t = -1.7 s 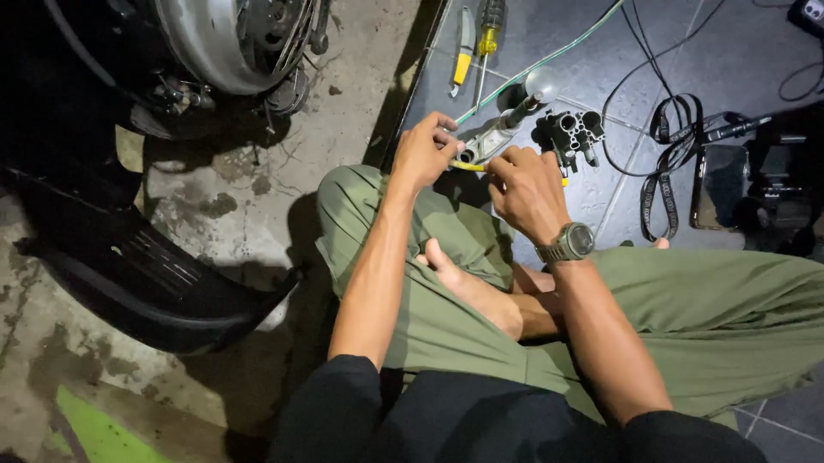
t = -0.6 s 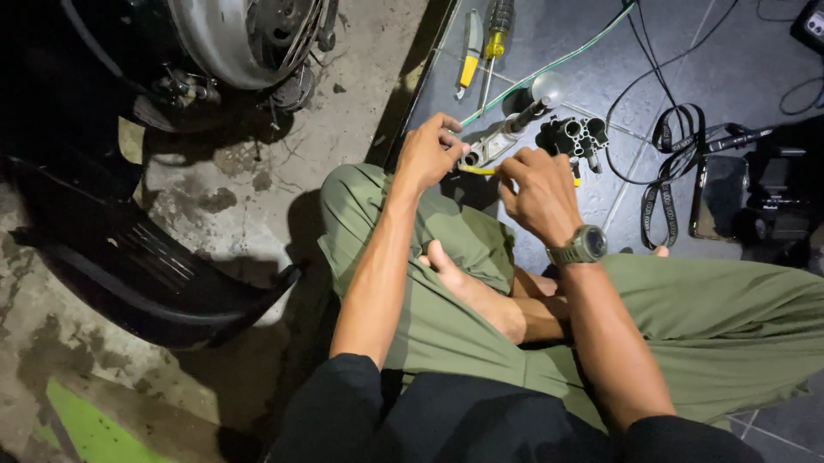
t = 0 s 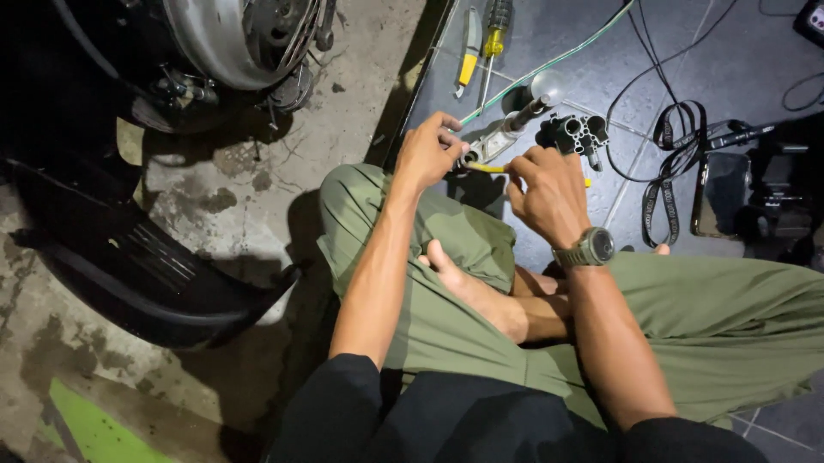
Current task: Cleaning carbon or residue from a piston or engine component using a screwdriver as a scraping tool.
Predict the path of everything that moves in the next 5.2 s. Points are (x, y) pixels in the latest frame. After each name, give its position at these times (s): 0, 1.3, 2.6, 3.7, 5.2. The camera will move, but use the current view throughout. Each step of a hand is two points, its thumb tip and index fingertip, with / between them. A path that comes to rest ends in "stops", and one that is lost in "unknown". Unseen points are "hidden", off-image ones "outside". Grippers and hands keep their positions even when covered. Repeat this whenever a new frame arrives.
yellow-handled small brush: (527, 174) (510, 179) (504, 195) (505, 203) (501, 204)
right hand: (511, 180)/(514, 181) (501, 184)/(503, 187) (499, 194)/(507, 193) (497, 196)/(507, 196) (490, 199)/(501, 193)

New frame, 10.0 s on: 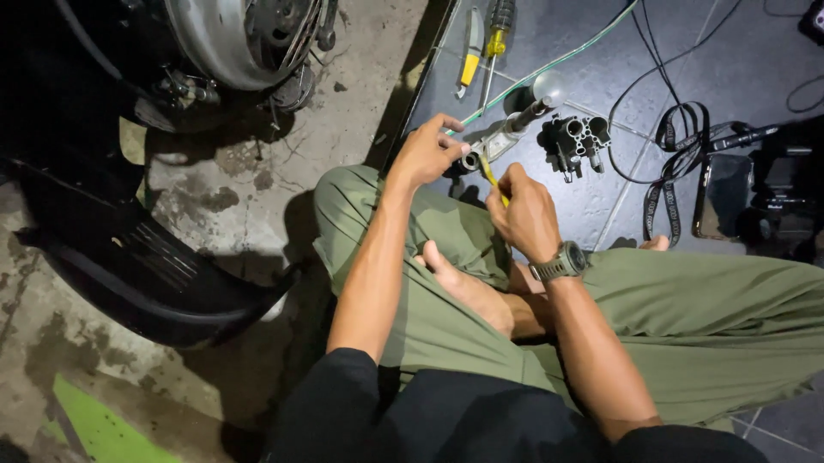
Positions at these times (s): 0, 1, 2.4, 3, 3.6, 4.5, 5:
yellow-handled small brush: (506, 201) (492, 201) (489, 204) (502, 201) stops
right hand: (495, 193)/(503, 192) (481, 194)/(490, 192) (479, 196)/(486, 195) (492, 191)/(501, 191) stops

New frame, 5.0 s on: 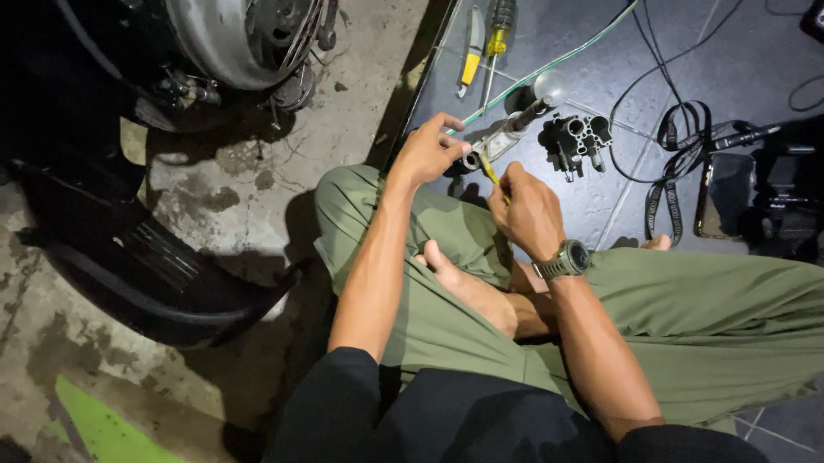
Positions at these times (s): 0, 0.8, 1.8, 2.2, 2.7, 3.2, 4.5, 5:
yellow-handled small brush: (507, 199) (499, 203) (501, 200) (500, 202) (503, 200) (503, 200) (510, 194) (544, 170)
right hand: (498, 189)/(508, 189) (489, 199)/(498, 194) (491, 195)/(501, 190) (489, 196)/(500, 192) (492, 194)/(502, 190) (492, 193)/(503, 191) (498, 186)/(505, 183) (528, 163)/(533, 157)

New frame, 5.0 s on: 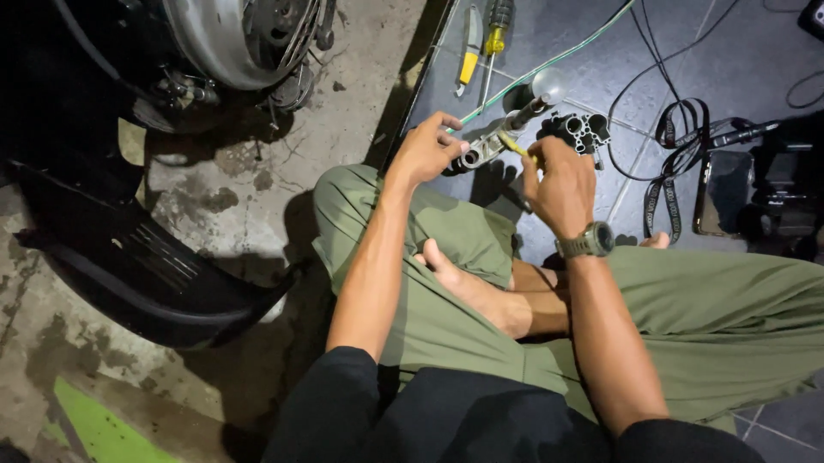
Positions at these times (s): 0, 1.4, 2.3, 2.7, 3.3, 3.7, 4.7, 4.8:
yellow-handled small brush: (543, 168) (549, 147) (521, 175) (497, 188) (498, 187) (510, 180) (510, 186) (517, 179)
right hand: (527, 161)/(532, 155) (524, 155)/(528, 143) (510, 163)/(520, 161) (491, 171)/(495, 162) (497, 165)/(502, 159) (506, 153)/(510, 150) (502, 165)/(506, 162) (512, 154)/(514, 154)

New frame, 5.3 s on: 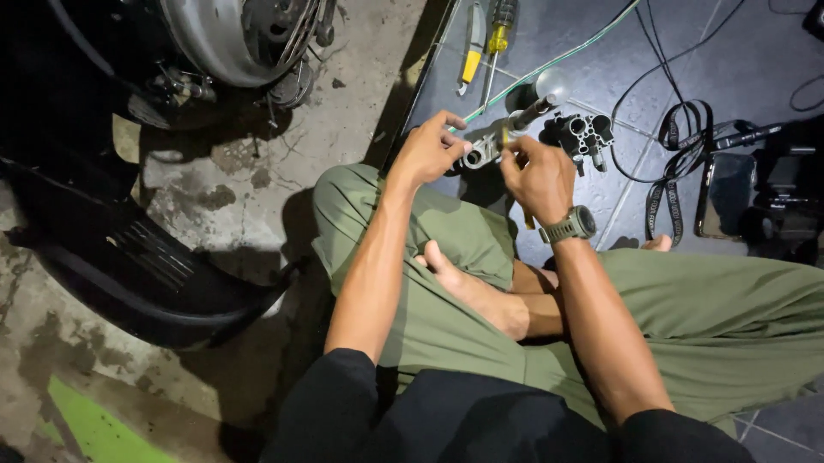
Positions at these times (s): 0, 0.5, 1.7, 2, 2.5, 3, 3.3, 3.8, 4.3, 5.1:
yellow-handled small brush: (518, 177) (517, 179) (550, 164) (546, 171) (545, 171) (548, 170) (551, 170) (544, 177) (532, 184) (537, 178)
right hand: (507, 156)/(512, 154) (507, 158)/(510, 155) (532, 154)/(526, 148) (526, 166)/(520, 157) (527, 168)/(522, 158) (532, 164)/(523, 155) (535, 164)/(529, 153) (529, 169)/(524, 159) (515, 177)/(510, 158) (512, 161)/(514, 150)

